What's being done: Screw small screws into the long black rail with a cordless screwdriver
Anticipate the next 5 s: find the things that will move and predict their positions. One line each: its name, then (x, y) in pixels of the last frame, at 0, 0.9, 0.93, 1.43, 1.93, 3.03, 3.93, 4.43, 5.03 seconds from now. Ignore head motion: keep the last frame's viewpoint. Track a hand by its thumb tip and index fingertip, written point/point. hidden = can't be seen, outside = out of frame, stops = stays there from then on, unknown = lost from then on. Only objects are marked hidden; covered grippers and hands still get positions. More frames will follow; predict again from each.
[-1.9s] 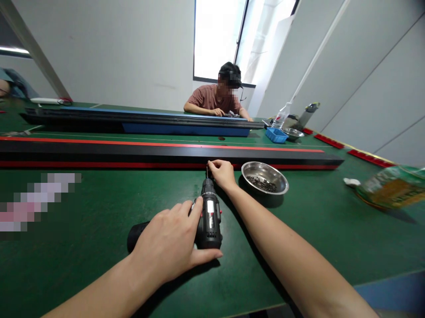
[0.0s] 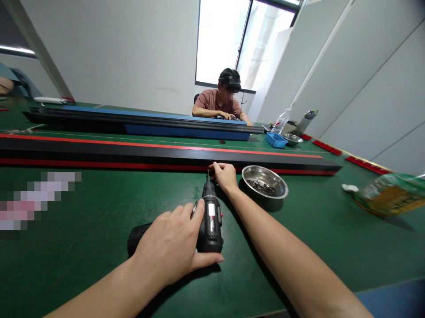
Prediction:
left hand: (220, 255)/(205, 206) (217, 247)/(203, 198) (218, 247)/(203, 198) (219, 247)/(204, 202) (216, 247)/(204, 206) (208, 246)/(206, 200) stops
right hand: (214, 163)/(208, 168) (214, 164)/(208, 169) (213, 164)/(208, 169) (222, 152)/(218, 160) (252, 168)/(253, 173) (253, 189)/(254, 183) (259, 186)/(258, 184) (257, 183)/(258, 182) (215, 161)/(213, 165)

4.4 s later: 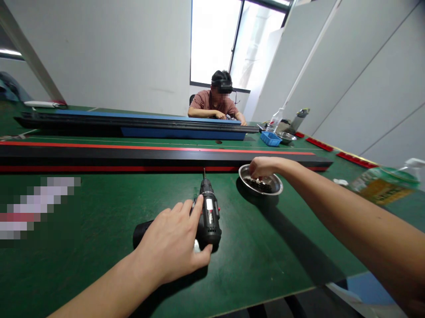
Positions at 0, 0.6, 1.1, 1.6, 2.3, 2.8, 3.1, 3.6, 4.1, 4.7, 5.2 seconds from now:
small dark screw: hidden (210, 161) (206, 169) (206, 170) (206, 169) (206, 168) (205, 168) (204, 168) (205, 168) hidden hidden
right hand: (253, 181)/(253, 180) (212, 161)/(210, 165) (206, 168)/(203, 170) (207, 169)/(203, 171) (212, 173)/(204, 169) (212, 171)/(205, 168) (211, 172)/(205, 169) (211, 172)/(204, 169) (210, 172)/(204, 170) (217, 163)/(211, 161) (246, 173)/(251, 179)

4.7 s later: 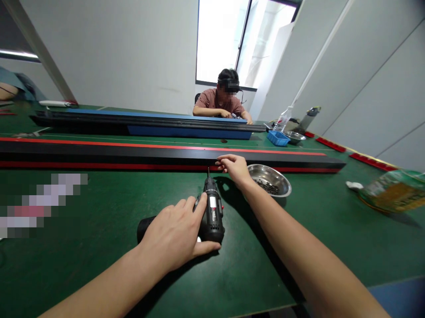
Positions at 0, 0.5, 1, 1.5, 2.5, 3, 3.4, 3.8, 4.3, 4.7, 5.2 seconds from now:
small dark screw: hidden hidden hidden hidden hidden hidden hidden (255, 172) (225, 165) (210, 167) (209, 168)
right hand: (222, 162)/(216, 160) (252, 173)/(257, 179) (259, 191)/(258, 190) (257, 184)/(260, 183) (261, 183)/(258, 180) (262, 182)/(257, 179) (260, 180)/(256, 177) (255, 177)/(255, 176) (226, 163)/(225, 163) (212, 167)/(209, 166) (210, 169)/(207, 166)

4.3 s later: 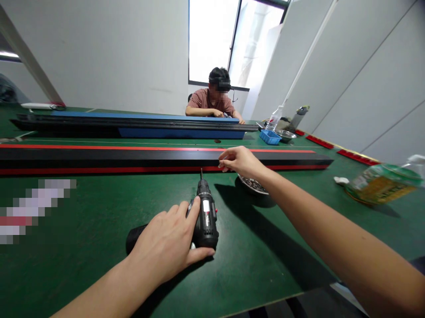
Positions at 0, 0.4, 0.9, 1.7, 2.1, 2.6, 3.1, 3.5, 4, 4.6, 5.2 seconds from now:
small dark screw: (218, 165) (204, 167) stops
right hand: (219, 163)/(218, 163) (206, 168)/(203, 166) (204, 169)/(201, 167) (208, 174)/(200, 169) (207, 173)/(200, 169) (206, 173)/(200, 170) (207, 173)/(200, 169) (207, 173)/(200, 169) (207, 173)/(200, 169) stops

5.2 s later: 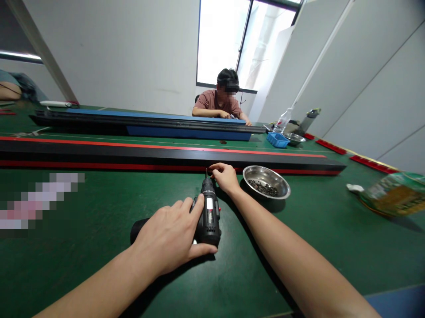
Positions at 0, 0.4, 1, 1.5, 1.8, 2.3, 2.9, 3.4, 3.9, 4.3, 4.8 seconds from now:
small dark screw: hidden hidden hidden hidden hidden (255, 168) (210, 165) (208, 169) stops
left hand: (214, 245)/(205, 198) (213, 248)/(204, 198) (214, 249)/(205, 201) (214, 250)/(205, 201) (214, 251)/(205, 201) (214, 250)/(205, 201) (214, 251)/(204, 200) (214, 253)/(205, 201) stops
right hand: (215, 172)/(208, 169) (214, 172)/(208, 169) (250, 171)/(255, 178) (255, 174)/(258, 179) (260, 183)/(260, 182) (256, 170)/(256, 171) (211, 165)/(209, 165) (209, 170)/(207, 169) stops

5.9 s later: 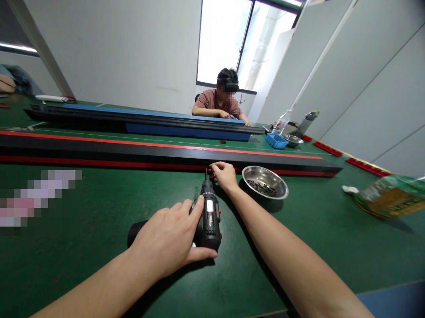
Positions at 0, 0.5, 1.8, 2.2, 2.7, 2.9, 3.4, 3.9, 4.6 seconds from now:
small dark screw: hidden hidden hidden hidden hidden hidden hidden (256, 180) (229, 163)
right hand: (213, 166)/(208, 167) (211, 167)/(208, 168) (215, 161)/(212, 163) (247, 160)/(253, 168) (256, 190)/(260, 190) (258, 194)/(259, 193) (256, 189)/(259, 187) (253, 184)/(261, 185) (229, 164)/(232, 166)

